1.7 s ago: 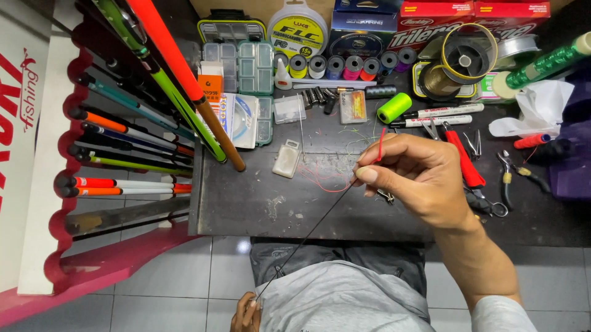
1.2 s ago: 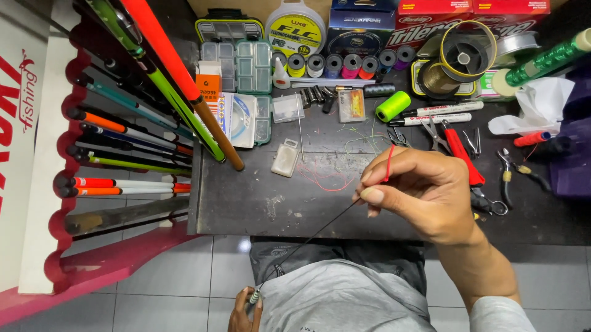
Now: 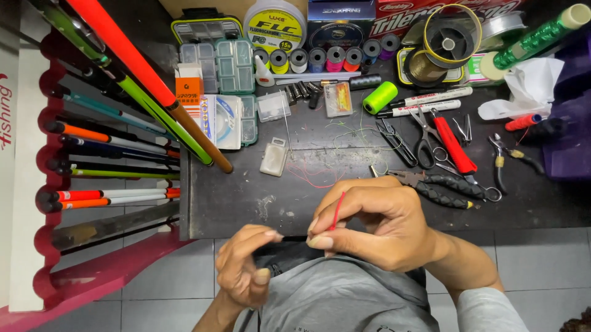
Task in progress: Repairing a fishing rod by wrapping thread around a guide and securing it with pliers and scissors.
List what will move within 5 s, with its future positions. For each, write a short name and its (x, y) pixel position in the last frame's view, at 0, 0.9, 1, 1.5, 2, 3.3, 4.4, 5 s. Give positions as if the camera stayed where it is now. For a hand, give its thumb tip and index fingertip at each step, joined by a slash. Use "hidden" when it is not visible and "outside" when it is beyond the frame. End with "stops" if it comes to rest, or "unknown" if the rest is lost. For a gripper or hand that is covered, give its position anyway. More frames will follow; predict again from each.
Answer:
thin black rod tip section with red cord: (288, 249) (294, 230) (294, 228) (297, 216) (300, 185) (294, 174) (294, 176) (297, 180)
red utility knife: (452, 142) (451, 137) (452, 139) (456, 131) (384, 77) (369, 75) (357, 93) (353, 94)
left hand: (263, 270)/(272, 237) (332, 170)/(340, 157) (334, 164)/(342, 151) (340, 139)/(345, 132) (341, 97)/(346, 87) (323, 102)/(326, 88) (326, 106)/(330, 93) (339, 115)/(339, 103)
right hand: (313, 240)/(321, 233) (445, 140)/(459, 131) (445, 144)/(460, 133) (455, 139)/(459, 133) (394, 101)/(381, 73) (380, 98)/(368, 86) (356, 106)/(353, 88) (353, 107)/(351, 90)

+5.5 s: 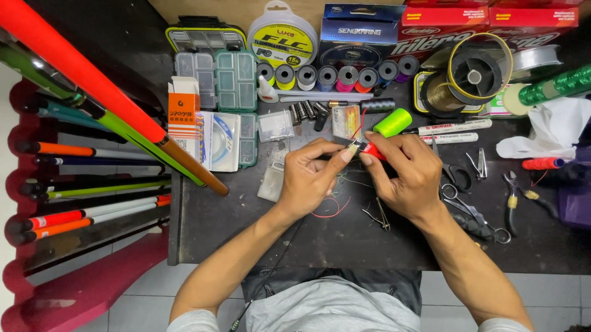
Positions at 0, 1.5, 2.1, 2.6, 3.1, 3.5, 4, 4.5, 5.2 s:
red utility knife: (371, 150) (377, 152) (423, 132) (383, 156) (384, 157) (385, 155) (388, 153) (391, 152) (404, 151)
left hand: (348, 154)/(349, 150) (352, 155)/(356, 150) (349, 157)/(353, 143) (351, 164)/(354, 152) (353, 164)/(360, 158) (351, 163)/(359, 156) (351, 164)/(356, 154) (351, 163)/(356, 150) (351, 162)/(355, 144)
right hand: (365, 153)/(366, 136) (373, 153)/(371, 139) (413, 129)/(415, 119) (368, 155)/(376, 148) (369, 155)/(377, 150) (372, 153)/(380, 151) (374, 150)/(382, 150) (377, 150)/(386, 148) (388, 148)/(396, 147)

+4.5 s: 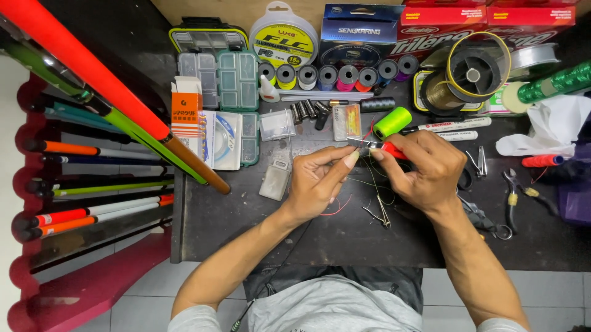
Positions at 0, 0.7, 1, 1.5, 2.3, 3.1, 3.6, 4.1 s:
red utility knife: (391, 149) (403, 148) (388, 153) (390, 153) (431, 136) (391, 158) (378, 165) (367, 170)
left hand: (352, 160)/(357, 148) (351, 159)/(355, 142) (355, 163)/(361, 147) (353, 164)/(361, 152) (354, 163)/(359, 147) (343, 155)/(348, 138) (340, 153)/(345, 136) (338, 154)/(340, 132)
right hand: (377, 147)/(386, 146) (388, 145)/(395, 144) (373, 151)/(382, 149) (377, 151)/(385, 151) (418, 128)/(422, 130) (380, 144)/(383, 115) (371, 148)/(375, 118) (355, 155)/(355, 128)

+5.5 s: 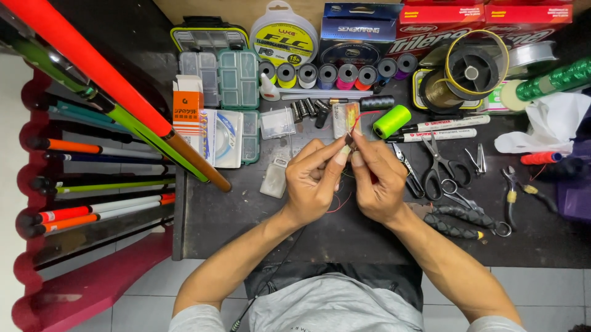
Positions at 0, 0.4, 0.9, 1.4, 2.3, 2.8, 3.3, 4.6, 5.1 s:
red utility knife: (369, 169) (368, 172) (370, 171) (374, 173) (371, 178) (365, 178) (370, 178) (376, 181) (433, 164)
right hand: (356, 154)/(354, 132) (356, 156)/(355, 133) (361, 155)/(363, 128) (358, 155)/(357, 131) (356, 156)/(355, 136) (361, 150)/(353, 132) (360, 149)/(359, 123) (370, 146)/(354, 128) (422, 132)/(420, 113)

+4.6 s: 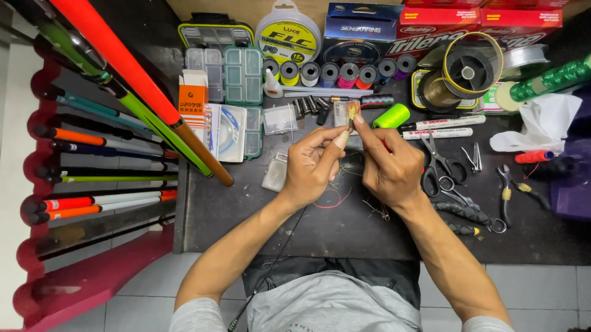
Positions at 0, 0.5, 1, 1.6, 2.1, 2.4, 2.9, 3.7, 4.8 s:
red utility knife: (385, 148) (435, 138) (477, 147) (486, 142) stops
brassy metal nail clipper with splayed lever: (380, 211) (380, 211) (380, 211) (373, 208) (408, 157) (361, 192) (366, 198) stops
silver nail clipper: (474, 158) (474, 158) (474, 158) (474, 158) (474, 158) (474, 158) (472, 157) (429, 154) (365, 138)
right hand: (372, 139)/(357, 120) (422, 125)/(420, 107) (455, 149)/(452, 129) (373, 215)/(384, 214) (426, 139)/(410, 153) (357, 193)/(368, 195) (463, 158)/(475, 158) (433, 151)/(441, 163) (356, 148)/(377, 135)

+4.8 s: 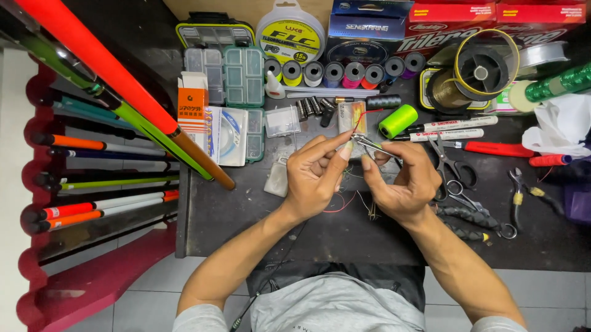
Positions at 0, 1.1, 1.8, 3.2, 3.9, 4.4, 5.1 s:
silver nail clipper: (371, 147) (375, 146) (390, 149) (383, 146) (388, 147) (387, 151) (388, 156)
left hand: (347, 151)/(352, 131) (350, 154)/(352, 133) (358, 163)/(369, 148) (351, 154)/(361, 137) (358, 158)/(370, 144) (354, 153)/(364, 137) (356, 160)/(363, 141)
right hand: (361, 157)/(383, 144) (373, 152)/(376, 139) (401, 144)/(386, 149) (380, 149)/(381, 139) (402, 146)/(390, 140) (377, 155)/(387, 140) (381, 154)/(384, 143)

